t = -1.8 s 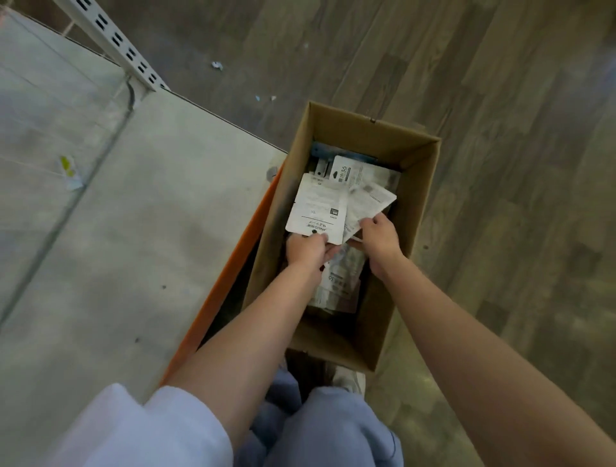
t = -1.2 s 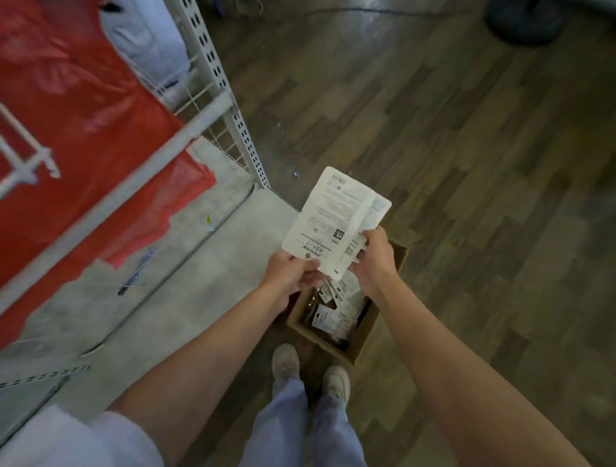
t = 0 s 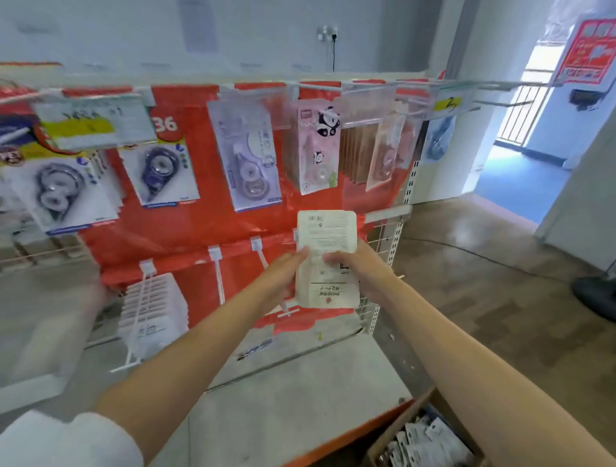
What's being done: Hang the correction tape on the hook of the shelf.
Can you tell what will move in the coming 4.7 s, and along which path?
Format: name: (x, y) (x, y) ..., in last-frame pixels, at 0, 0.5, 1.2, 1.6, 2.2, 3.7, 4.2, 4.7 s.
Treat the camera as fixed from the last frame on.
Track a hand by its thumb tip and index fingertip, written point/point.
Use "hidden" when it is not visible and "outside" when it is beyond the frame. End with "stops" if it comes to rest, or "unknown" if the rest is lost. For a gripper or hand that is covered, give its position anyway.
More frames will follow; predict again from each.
white correction tape pack: (327, 258) (244, 265) (232, 259) (209, 263) (185, 327) (141, 268) (170, 276) (109, 297)
gray-brown correction tape pack: hidden (203, 258) (160, 271) (152, 273) hidden (201, 273) (190, 273) (151, 277)
left hand: (308, 249)/(317, 258) (223, 257)/(218, 254) (127, 256)/(159, 254) (114, 257)/(151, 257) (136, 265)/(158, 275) (135, 281)/(131, 272) (151, 277)/(128, 263) (123, 267)/(155, 260)
right hand: (323, 261)/(318, 240) (238, 266)/(237, 252) (229, 255)/(224, 243) (202, 259)/(197, 246) (175, 319)/(171, 304) (198, 282)/(200, 252) (176, 252)/(167, 255) (141, 289)/(165, 242)

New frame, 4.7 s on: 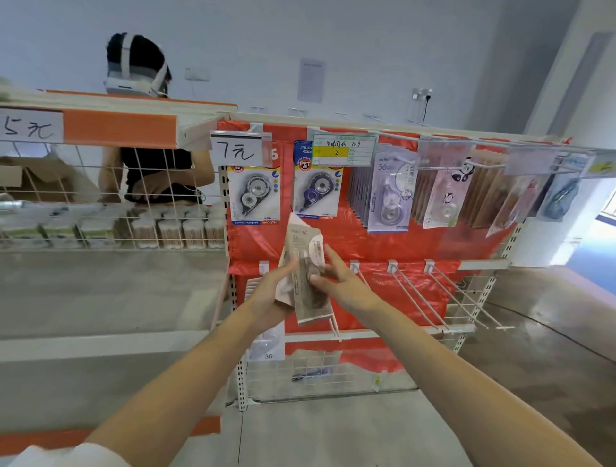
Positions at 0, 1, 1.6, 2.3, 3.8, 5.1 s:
white correction tape pack: (286, 276) (302, 261) (403, 266) (336, 310) (312, 315) (306, 348)
gray-brown correction tape pack: (309, 270) (355, 265) (429, 273) (370, 355) (339, 333) (329, 320)
left hand: (301, 256)/(321, 256) (302, 274)/(303, 262) (388, 279)/(385, 267) (327, 317)/(317, 302) (302, 333)/(298, 320) (259, 313)/(256, 307)
right hand: (306, 276)/(319, 245) (346, 268)/(361, 262) (421, 278)/(436, 271) (390, 351)/(383, 342) (347, 306)/(347, 313) (311, 351)/(309, 329)

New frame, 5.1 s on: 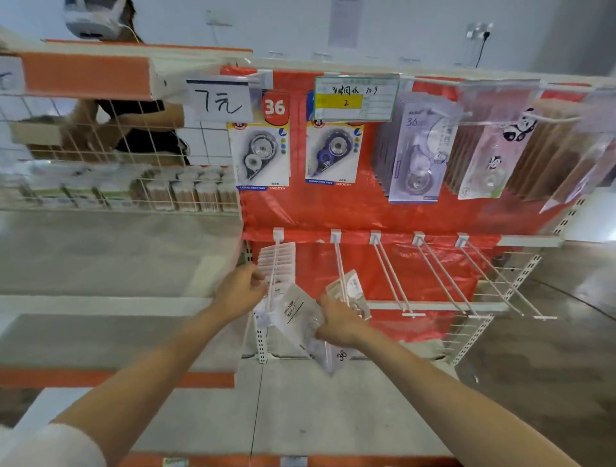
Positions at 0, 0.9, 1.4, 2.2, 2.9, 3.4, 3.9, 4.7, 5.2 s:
white correction tape pack: (308, 327) (290, 304) (275, 308) stops
left hand: (265, 284)/(263, 277) (244, 284)/(244, 279) (334, 282)/(333, 278) (597, 396)/(584, 382) outside outside outside outside outside
right hand: (317, 327)/(317, 304) (293, 295)/(302, 278) (384, 275)/(376, 259) outside outside outside outside outside outside

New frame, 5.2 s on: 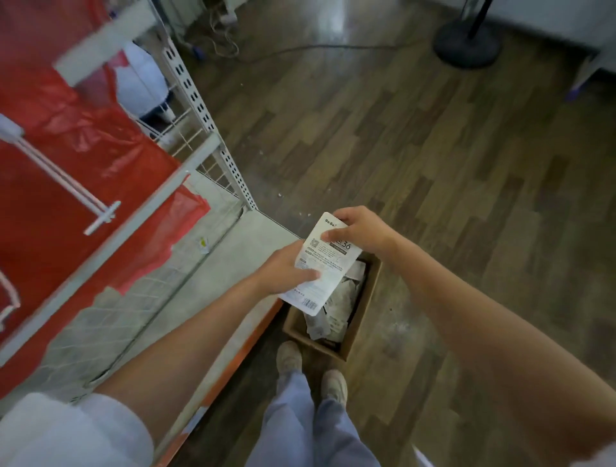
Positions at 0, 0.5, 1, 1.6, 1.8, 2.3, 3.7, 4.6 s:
gray-brown correction tape pack: (322, 263) (207, 194) outside outside outside hidden hidden outside
left hand: (322, 274)/(322, 250) (203, 212)/(186, 169) outside unknown
right hand: (321, 239)/(325, 236) (160, 144)/(224, 87) outside outside outside unknown

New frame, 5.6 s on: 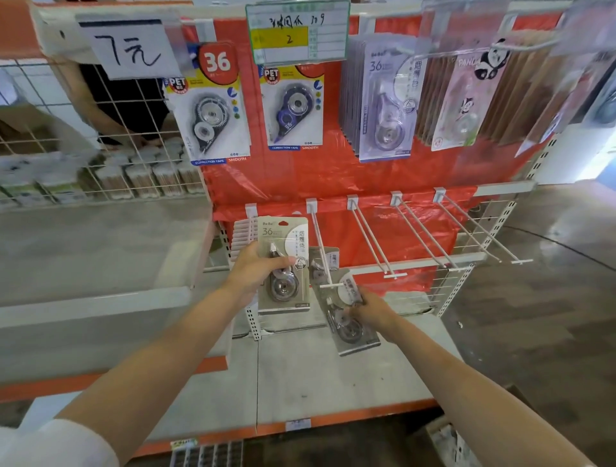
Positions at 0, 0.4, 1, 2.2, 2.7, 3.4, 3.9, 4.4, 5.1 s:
gray-brown correction tape pack: (346, 314) (345, 301) (324, 265) (324, 265) (324, 265) (324, 265) hidden hidden hidden
gray-brown correction tape pack: (283, 264) (290, 264) (280, 255) (341, 277) (350, 322) (338, 302) (325, 270) (316, 263) (316, 263)
left hand: (295, 262)/(290, 247) (302, 263)/(296, 250) (290, 250)/(283, 238) (323, 277)/(316, 258) (307, 276)/(307, 263) (303, 276)/(304, 263) (296, 267)/(296, 255) (387, 254)/(380, 239) (578, 340)/(566, 324)
right hand: (348, 314)/(344, 297) (340, 300)/(343, 287) (350, 261)/(346, 248) (337, 284)/(343, 267) (352, 331)/(355, 315) (337, 300)/(342, 288) (342, 262)/(344, 249) (429, 244)/(422, 221) outside

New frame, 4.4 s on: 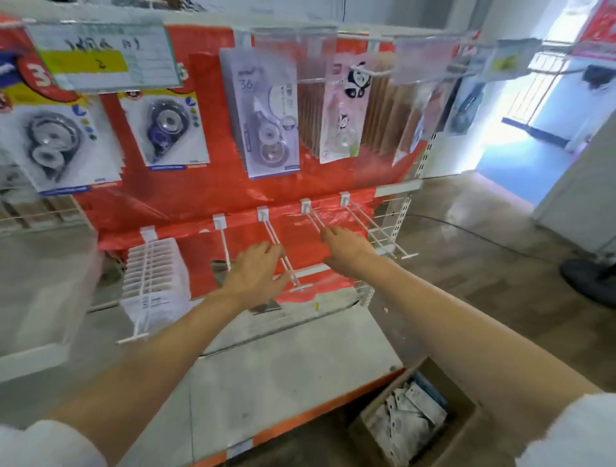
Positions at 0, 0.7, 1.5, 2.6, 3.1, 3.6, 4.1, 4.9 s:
white correction tape pack: hidden hidden (432, 399) (378, 429) (397, 415) (419, 352) (451, 274) (309, 250)
gray-brown correction tape pack: hidden hidden (451, 393) (407, 428) (416, 417) (450, 359) (479, 281) (332, 224)
left hand: (290, 268)/(283, 253) (455, 317)/(447, 304) (430, 402)/(426, 394) (389, 437)/(373, 431) (400, 413)/(395, 407) (419, 348)/(415, 343) (458, 270)/(448, 261) (316, 239)/(303, 233)
right hand: (329, 252)/(322, 230) (485, 308)/(487, 298) (451, 421)/(453, 418) (398, 420)/(404, 437) (418, 421)/(421, 422) (457, 361)/(459, 349) (493, 275)/(489, 264) (344, 212)/(339, 224)

